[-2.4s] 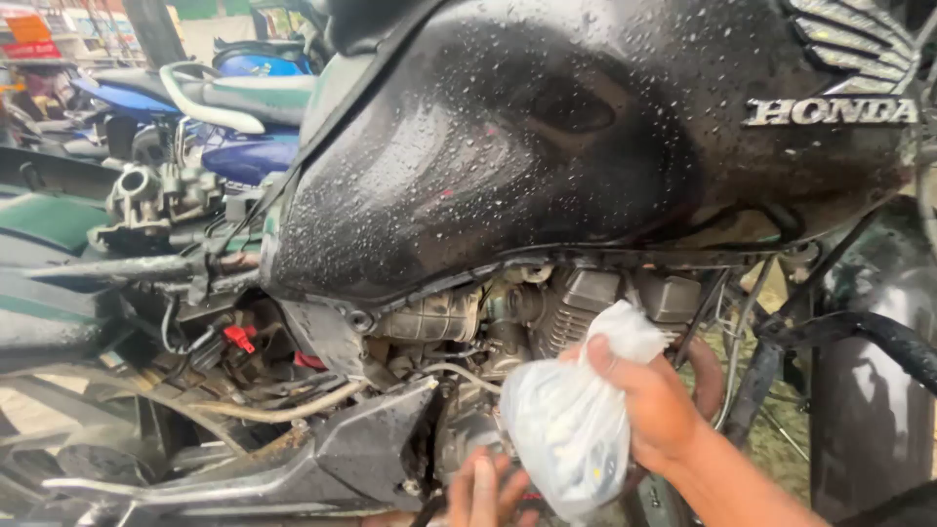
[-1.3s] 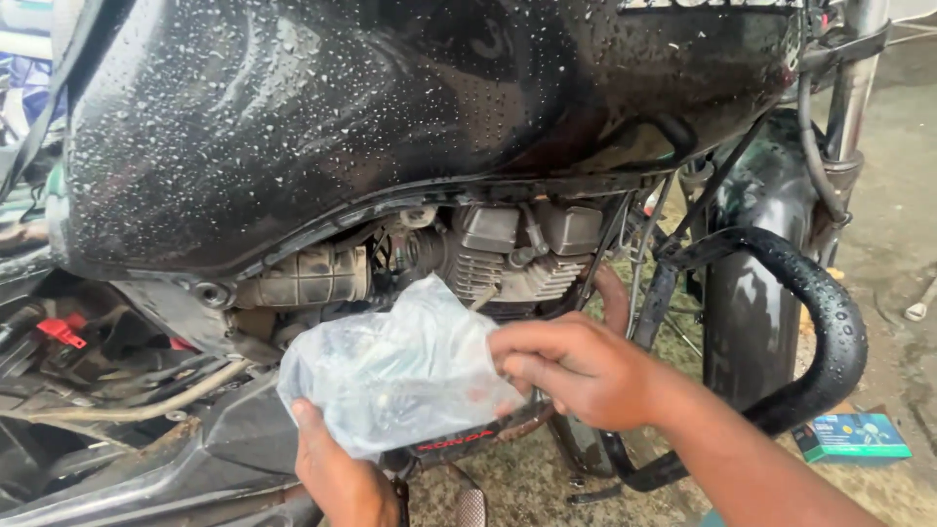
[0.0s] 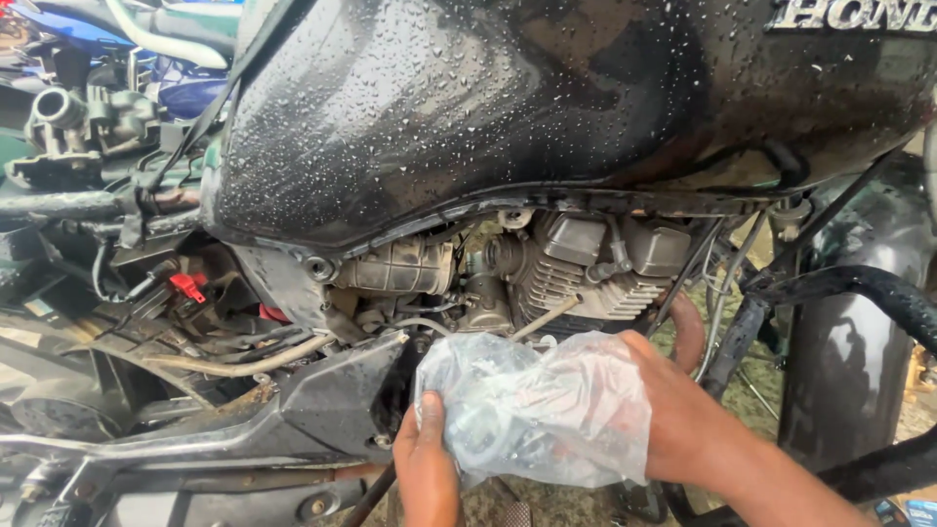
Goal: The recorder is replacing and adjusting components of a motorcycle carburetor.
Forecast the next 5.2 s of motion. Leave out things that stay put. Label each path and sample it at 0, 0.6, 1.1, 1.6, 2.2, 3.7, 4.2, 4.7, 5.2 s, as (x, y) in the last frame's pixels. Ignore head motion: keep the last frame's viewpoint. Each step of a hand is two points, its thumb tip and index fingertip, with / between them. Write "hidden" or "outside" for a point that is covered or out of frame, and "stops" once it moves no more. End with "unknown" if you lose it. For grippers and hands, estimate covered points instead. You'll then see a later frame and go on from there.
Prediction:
translucent white plastic bag: (534, 407) (536, 424) (548, 425) (553, 422) (573, 413) (571, 462) (557, 471) (540, 483) (518, 499)
new silver carburetor with grey hose: (505, 417) (503, 424) (512, 428) (521, 433) (574, 418) (664, 354) (585, 399) (474, 436) (441, 416)
left hand: (425, 391)/(448, 391) (444, 399)/(458, 401) (430, 396)/(446, 396) (440, 386)/(456, 395) (420, 374)/(457, 376) (443, 500)/(452, 475) unknown
right hand: (570, 448)/(552, 385) (560, 468)/(551, 374) (554, 465)/(538, 386) (617, 467)/(596, 399) (640, 463)/(620, 373) (658, 416)/(677, 335) (574, 456)/(619, 368) (558, 497)/(550, 425) (716, 355)/(688, 317)

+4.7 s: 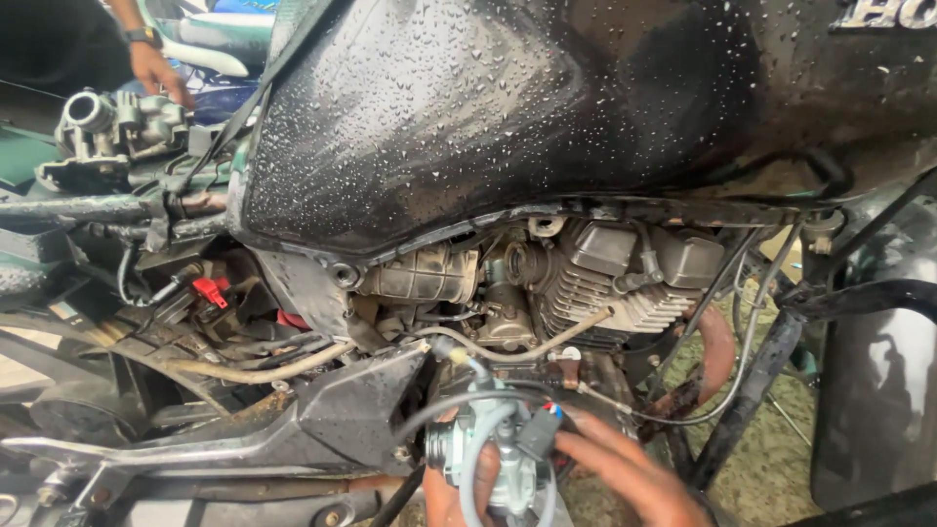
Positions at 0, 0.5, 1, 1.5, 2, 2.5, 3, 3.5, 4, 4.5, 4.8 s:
translucent white plastic bag: (561, 503) (540, 521) (540, 521) (540, 521) hidden hidden hidden hidden hidden hidden hidden
new silver carburetor with grey hose: (490, 451) (459, 431) (475, 433) (467, 427) (494, 473) (495, 459) (524, 463) (503, 457) (517, 424) (582, 462) (610, 503)
left hand: outside/(483, 484) (463, 422)/(462, 387) (505, 425)/(430, 399) (501, 417)/(431, 383) (457, 446)/(486, 402) (473, 427)/(476, 403) (518, 448)/(498, 414) (459, 432)/(476, 405) (536, 443)/(463, 389) (587, 498)/(502, 392) (611, 508)/(557, 438)
right hand: (579, 517)/(570, 442) (754, 375)/(722, 335) outside/(543, 498) (639, 444)/(618, 445) (696, 345)/(674, 325) (703, 366)/(656, 331) (660, 523)/(643, 472) (624, 454)/(605, 435) (667, 477)/(615, 432) (801, 368)/(744, 371) (866, 430)/(789, 418)

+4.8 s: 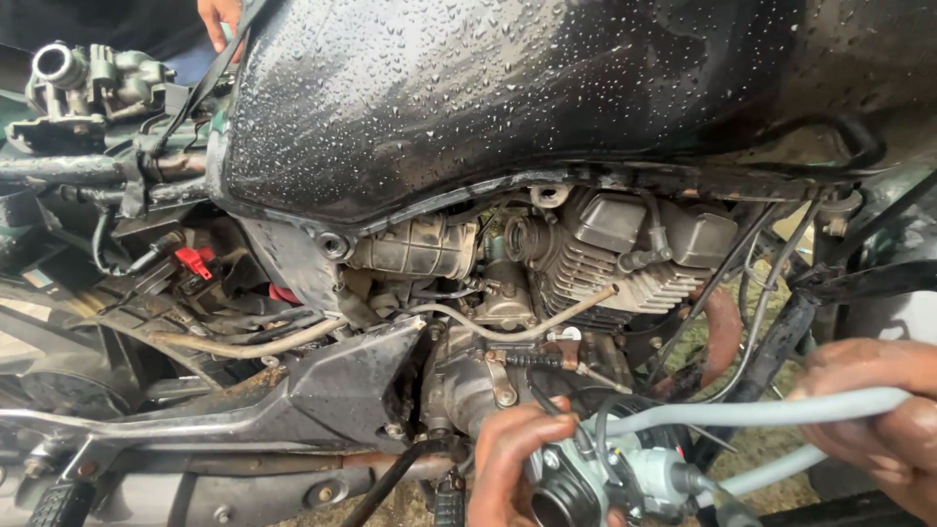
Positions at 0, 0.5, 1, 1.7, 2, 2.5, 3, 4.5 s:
new silver carburetor with grey hose: (612, 480) (610, 475) (568, 443) (546, 457) (522, 420) (524, 414) (545, 424) (543, 407)
left hand: (613, 484)/(560, 415) (576, 476)/(537, 428) (559, 459)/(529, 391) (502, 441)/(549, 419) (487, 413)/(500, 391) (548, 443)/(479, 384) (503, 424)/(526, 390) (499, 417)/(510, 411)
right hand: (879, 412)/(799, 399) (910, 412)/(817, 397) (783, 346)/(733, 307) (677, 479)/(618, 447) (664, 479)/(624, 444) outside/(578, 413) (698, 395)/(654, 331) (563, 466)/(564, 373)

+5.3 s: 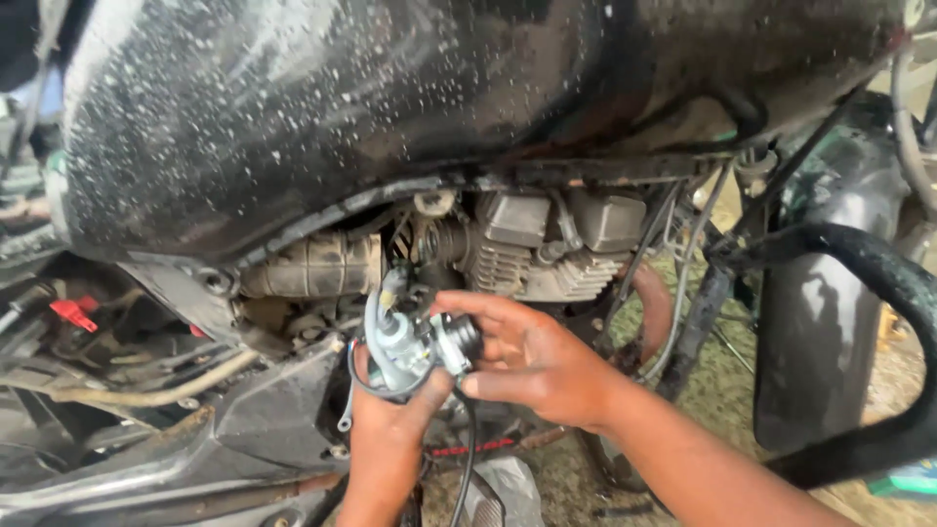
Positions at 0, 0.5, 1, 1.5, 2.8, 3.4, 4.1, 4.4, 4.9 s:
new silver carburetor with grey hose: (414, 348) (437, 346) (451, 351) (462, 350) (389, 354) (403, 351) (397, 333) (378, 324) (395, 325)
left hand: (448, 373)/(412, 336) (465, 381)/(416, 321) (496, 374)/(446, 328) (471, 369)/(430, 347) (406, 356)/(347, 330) (410, 377)/(335, 324) (396, 361)/(351, 354) (353, 351)/(308, 362) (391, 395)/(361, 416)
right hand: (466, 383)/(440, 301) (492, 309)/(481, 306) (503, 376)/(479, 340) (503, 352)/(496, 335) (434, 332)/(414, 261) (441, 298)/(427, 279) (510, 282)/(498, 273) (525, 284)/(497, 281) (532, 299)/(510, 288)

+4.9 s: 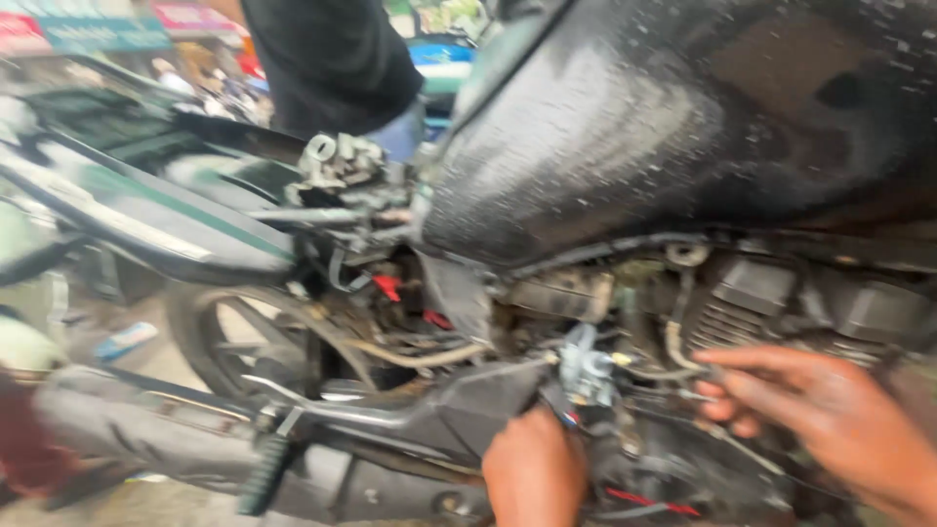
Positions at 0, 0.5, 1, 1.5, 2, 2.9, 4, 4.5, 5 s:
thin grey control cable: (676, 322) (693, 300) (723, 322) (728, 331) (692, 336) (710, 334) (693, 329) (691, 324) (707, 330)
small bent metal cable fitting: hidden hidden hidden (802, 451) (749, 453) (779, 451) (757, 445) (828, 436) hidden
left hand: (575, 429)/(543, 438) (690, 392)/(702, 361) (742, 440)/(728, 409) (778, 455)/(731, 434) (730, 454)/(720, 422) (757, 442)/(754, 430) (752, 448)/(732, 427) (731, 442)/(710, 406) (773, 460)/(735, 402)
right hand: (742, 382)/(714, 365) (733, 410)/(716, 383) (783, 465)/(775, 436) (827, 471)/(829, 456) (790, 473)/(781, 456) (818, 466)/(810, 451) (773, 440)/(766, 439) (860, 412)/(820, 390) (781, 451)/(778, 441)

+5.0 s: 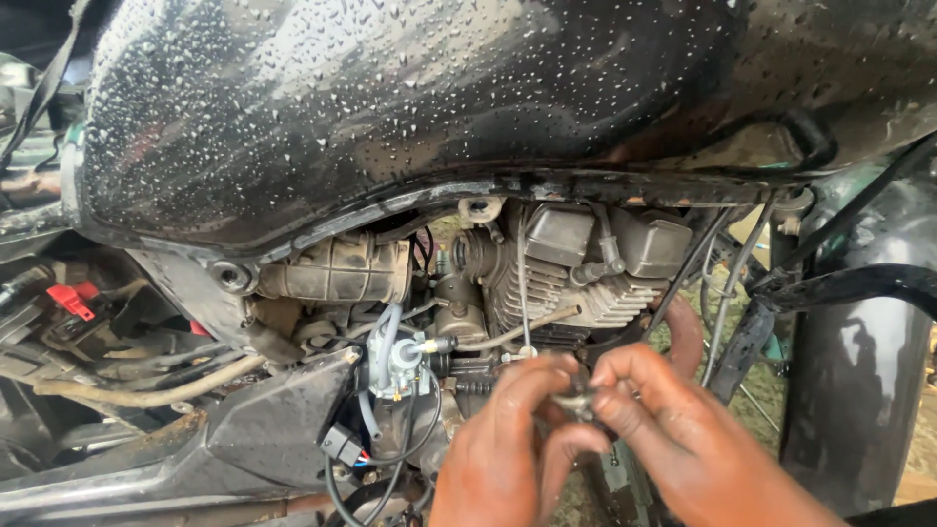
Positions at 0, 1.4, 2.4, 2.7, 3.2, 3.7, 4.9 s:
thin grey control cable: (523, 293) (539, 293) (523, 316) (472, 312) (456, 280) (453, 275) (515, 265)
left hand: (597, 432)/(555, 378) (523, 425)/(573, 408) (548, 462)/(570, 458) (510, 439)/(537, 418) (452, 393)/(417, 342) (458, 382)/(430, 335) (583, 443)/(585, 387)
right hand: (605, 410)/(602, 398) (669, 461)/(678, 510) outside outside unknown

